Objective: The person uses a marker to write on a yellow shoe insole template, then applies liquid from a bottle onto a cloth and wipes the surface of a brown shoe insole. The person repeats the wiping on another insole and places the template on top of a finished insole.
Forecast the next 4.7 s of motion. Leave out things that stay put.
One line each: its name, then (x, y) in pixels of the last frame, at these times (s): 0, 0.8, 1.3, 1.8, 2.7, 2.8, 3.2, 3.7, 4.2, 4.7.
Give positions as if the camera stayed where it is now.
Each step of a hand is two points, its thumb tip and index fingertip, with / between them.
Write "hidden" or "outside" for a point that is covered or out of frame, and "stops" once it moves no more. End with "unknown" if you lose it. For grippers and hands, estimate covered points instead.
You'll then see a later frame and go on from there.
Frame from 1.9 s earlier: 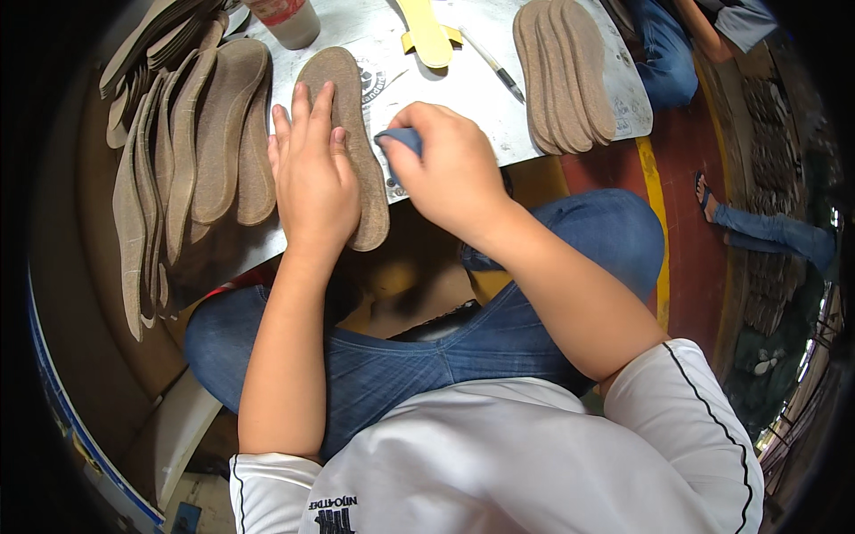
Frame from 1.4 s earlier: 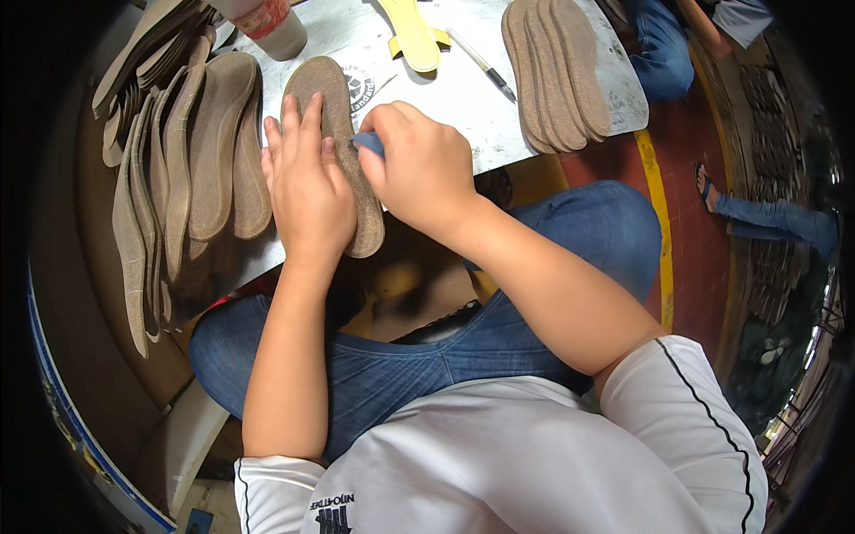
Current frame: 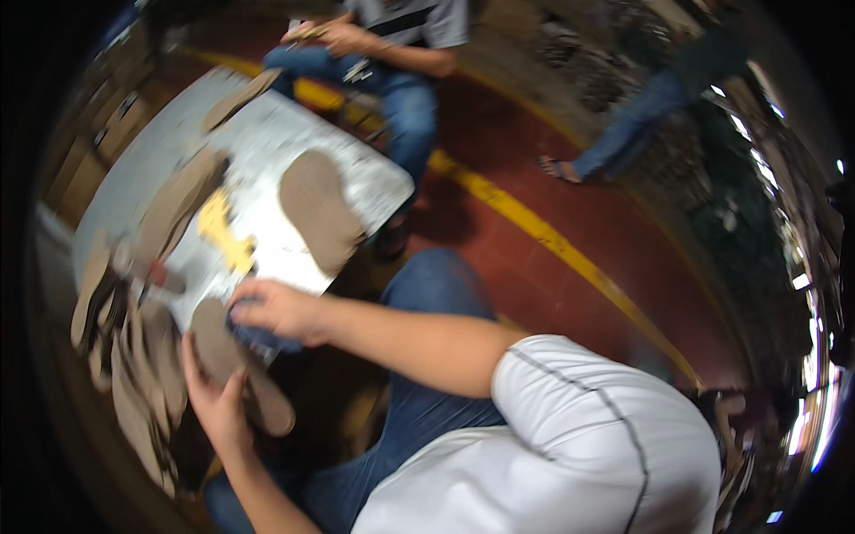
brown shoe insole: (238, 366) (217, 390) (221, 395) (235, 378) (214, 311) (216, 313) (239, 350) stops
blue cloth: (261, 334) (267, 309) (295, 252) (293, 261) (315, 298) (308, 324) (303, 307) (239, 276) (249, 284) (249, 280)
left hand: (240, 371)/(190, 330) (222, 384)/(205, 323) (224, 382)/(206, 322) (247, 395)/(219, 325) (231, 356)/(184, 347) (224, 344)/(191, 336) (259, 333)/(226, 316) (252, 333)/(217, 313) (223, 314)/(200, 297) (164, 294)/(138, 298)
right hand: (231, 316)/(228, 312) (252, 269)/(229, 285) (283, 211)/(261, 233) (272, 235)/(257, 229) (263, 270)/(256, 257) (261, 283)/(258, 280) (287, 324)/(297, 302) (238, 293)/(227, 275) (225, 276)/(225, 266) (229, 262)/(226, 251)

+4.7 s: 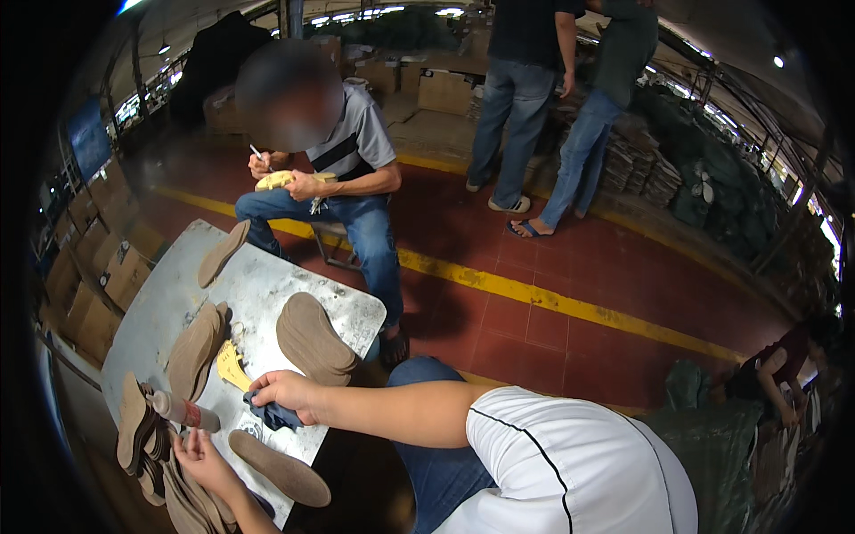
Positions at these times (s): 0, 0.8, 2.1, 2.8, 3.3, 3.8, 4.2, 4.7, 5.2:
blue cloth: (272, 413) (266, 404) (277, 411) (287, 430) (285, 428) (280, 411) (279, 401) (279, 399) (277, 427)
plastic squeeze bottle with red label: (184, 411) (176, 409) (252, 468) (251, 476) (251, 472) (199, 448) (180, 403) (187, 402) (187, 402)
left hand: (202, 430)/(178, 433) (186, 397)/(174, 399) (275, 491)/(243, 467) (264, 505)/(236, 477) (265, 501)/(235, 473) (224, 443)/(199, 438) (193, 393)/(179, 397) (234, 433)/(200, 427) (271, 466)/(250, 448)
right hand: (252, 401)/(247, 391) (247, 399)/(238, 390) (268, 414)/(254, 411) (270, 429)/(259, 427) (267, 425)/(257, 423) (263, 403)/(253, 401) (262, 395)/(253, 391) (265, 395)/(258, 389) (279, 431)/(264, 423)

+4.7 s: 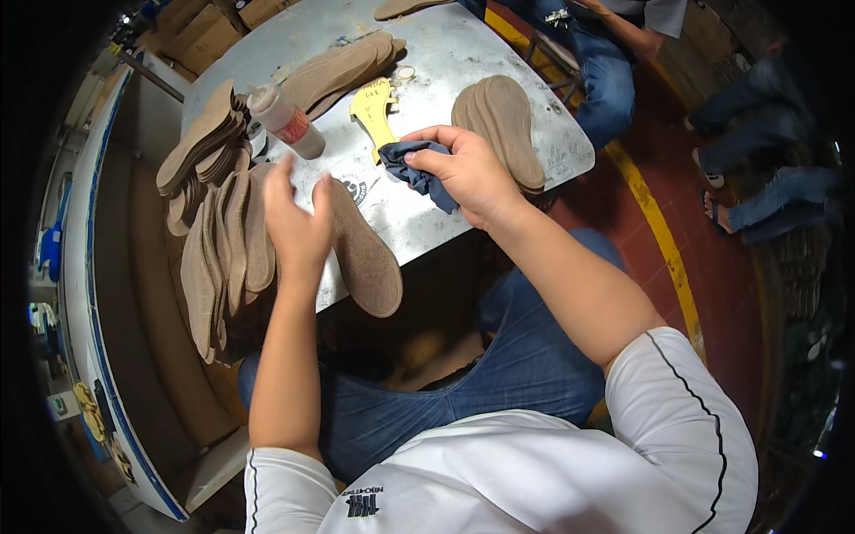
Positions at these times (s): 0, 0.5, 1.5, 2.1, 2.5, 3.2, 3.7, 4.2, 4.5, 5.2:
blue cloth: (419, 171) (388, 200) (351, 190) (354, 188) (357, 191) (392, 255) (413, 310) (423, 256) (400, 265) (393, 247)
left hand: (326, 182)/(285, 159) (346, 237)/(333, 206) (346, 240)/(340, 210) (348, 236)/(342, 205) (348, 235)/(342, 204) (349, 234)/(340, 203) (350, 235)/(338, 201) (367, 230)/(337, 200) stops
right hand: (405, 157)/(399, 145) (387, 205)/(375, 187) (357, 193)/(351, 190) (357, 194)/(348, 188) (361, 196)/(353, 193) (396, 256)/(384, 246) (417, 307)/(405, 296) (414, 261)/(412, 244) (404, 274)/(393, 256) (397, 253)/(389, 243)

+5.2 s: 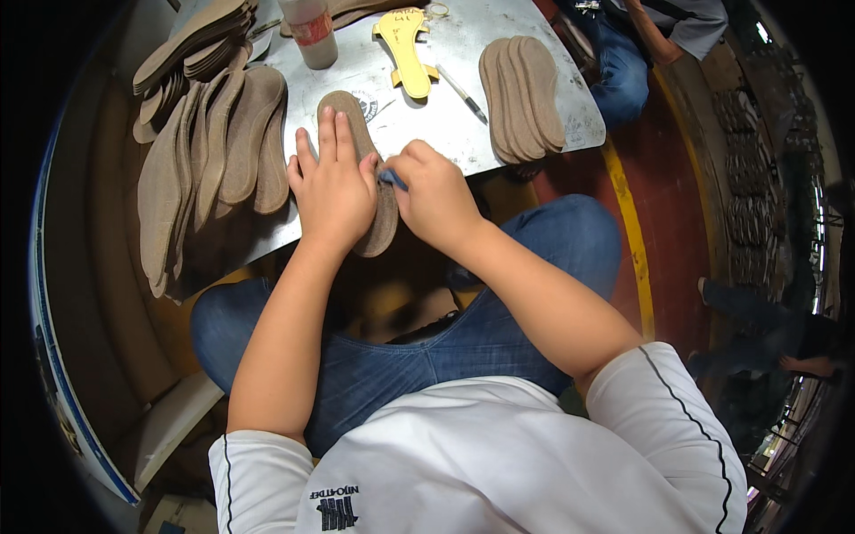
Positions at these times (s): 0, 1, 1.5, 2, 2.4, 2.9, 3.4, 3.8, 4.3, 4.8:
brown shoe insole: (362, 174) (362, 172) (358, 164) (387, 220) (367, 193) (351, 176) (349, 183) stops
blue cloth: (393, 178) (399, 193) (421, 213) (423, 209) (430, 198) (447, 182) (441, 214) (450, 206) (451, 212) (450, 214)
left hand: (366, 156)/(338, 115) (363, 157)/(338, 116) (377, 167)/(319, 123) (367, 191)/(372, 184) (351, 189)/(331, 164) (346, 184)/(346, 154) (347, 184)/(353, 153) (368, 193)/(366, 155) (370, 194)/(370, 163) (371, 196)/(370, 166)
right hand: (396, 185)/(390, 172) (401, 199)/(395, 186) (407, 195)/(400, 192) (404, 189)/(392, 177) (412, 183)/(399, 167) (426, 179)/(417, 155) (414, 214)/(404, 179) (415, 205)/(418, 182) (420, 213)/(421, 197) (417, 208)/(421, 196)

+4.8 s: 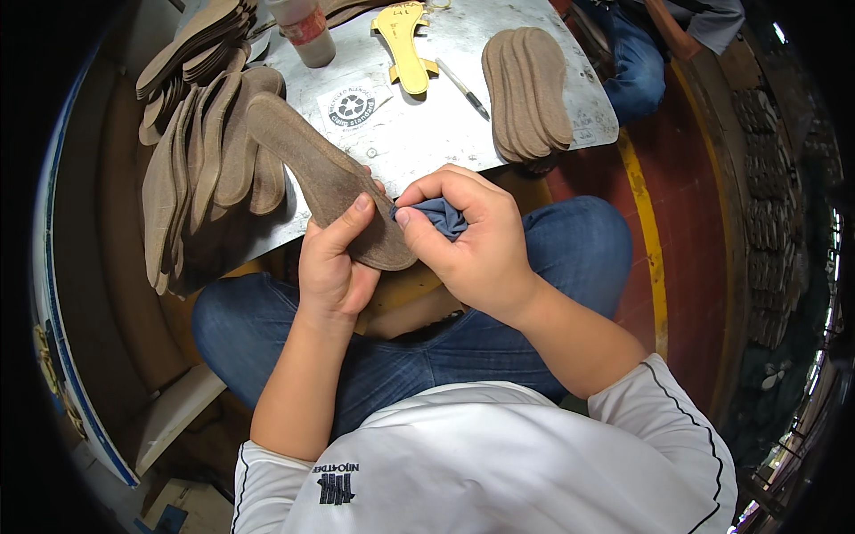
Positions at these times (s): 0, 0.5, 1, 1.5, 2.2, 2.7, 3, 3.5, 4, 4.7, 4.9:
brown shoe insole: (334, 182) (350, 186) (350, 187) (327, 190) (341, 187) (335, 184) (349, 187) (337, 178) (333, 176) (375, 180) (364, 177)
blue cloth: (440, 218) (440, 203) (438, 206) (454, 194) (445, 209) (446, 213) (452, 203) (448, 206) (446, 222) (456, 204) (451, 213)
left hand: (362, 197)/(363, 166) (371, 203)/(372, 175) (370, 202)/(371, 176) (348, 196)/(349, 168) (374, 207)/(371, 175) (372, 207)/(370, 177) (381, 209)/(378, 181) (382, 212)/(374, 177) (382, 212)/(376, 182) (369, 203)/(380, 170) (372, 203)/(376, 163)
right hand: (405, 211)/(409, 198) (406, 205)/(412, 195) (407, 206)/(412, 194) (422, 185)/(421, 182) (412, 213)/(419, 201) (410, 217)/(416, 212) (412, 209)/(417, 208) (412, 202)/(418, 191) (412, 217)/(420, 205) (417, 203)/(424, 192) (415, 214)/(423, 199)

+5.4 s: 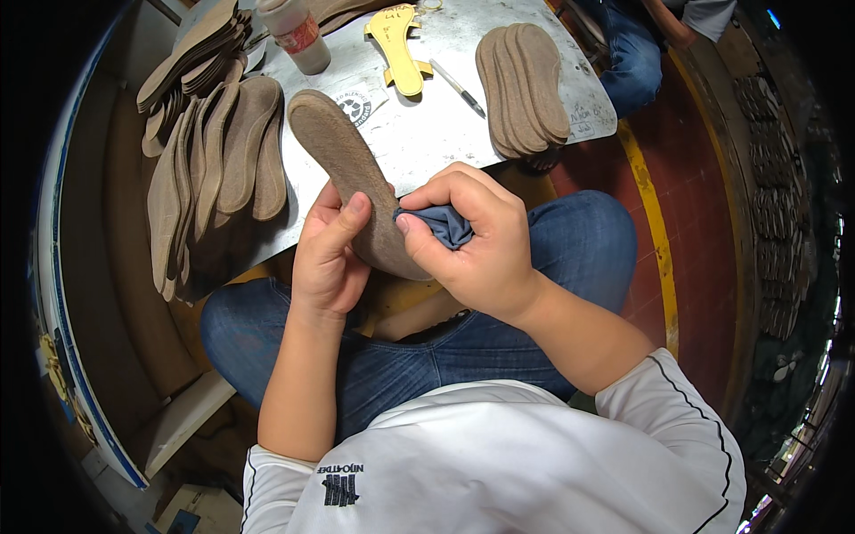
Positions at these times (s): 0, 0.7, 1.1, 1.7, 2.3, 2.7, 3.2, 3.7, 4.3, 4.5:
brown shoe insole: (362, 191) (416, 222) (369, 205) (432, 241) (385, 228) (387, 227) (377, 223) (386, 227) (370, 223) (358, 216)
blue cloth: (442, 224) (471, 170) (436, 229) (493, 158) (438, 239) (449, 226) (467, 188) stops
left hand: (357, 199)/(369, 165) (418, 237)/(431, 202) (368, 207)/(374, 176) (430, 248)/(446, 231) (376, 216)/(400, 197) (373, 208)/(396, 198) (360, 212)/(383, 207) (367, 215)/(393, 209) (349, 208)/(372, 205) (338, 201)/(353, 207)
right hand: (407, 223)/(416, 208) (431, 166)/(441, 156) (409, 231)/(420, 220) (447, 145)/(461, 140) (402, 238)/(411, 226) (409, 232)/(419, 222) (426, 187)/(430, 177) (434, 185)/(431, 164) (432, 189)/(431, 173) (427, 193)/(428, 178)

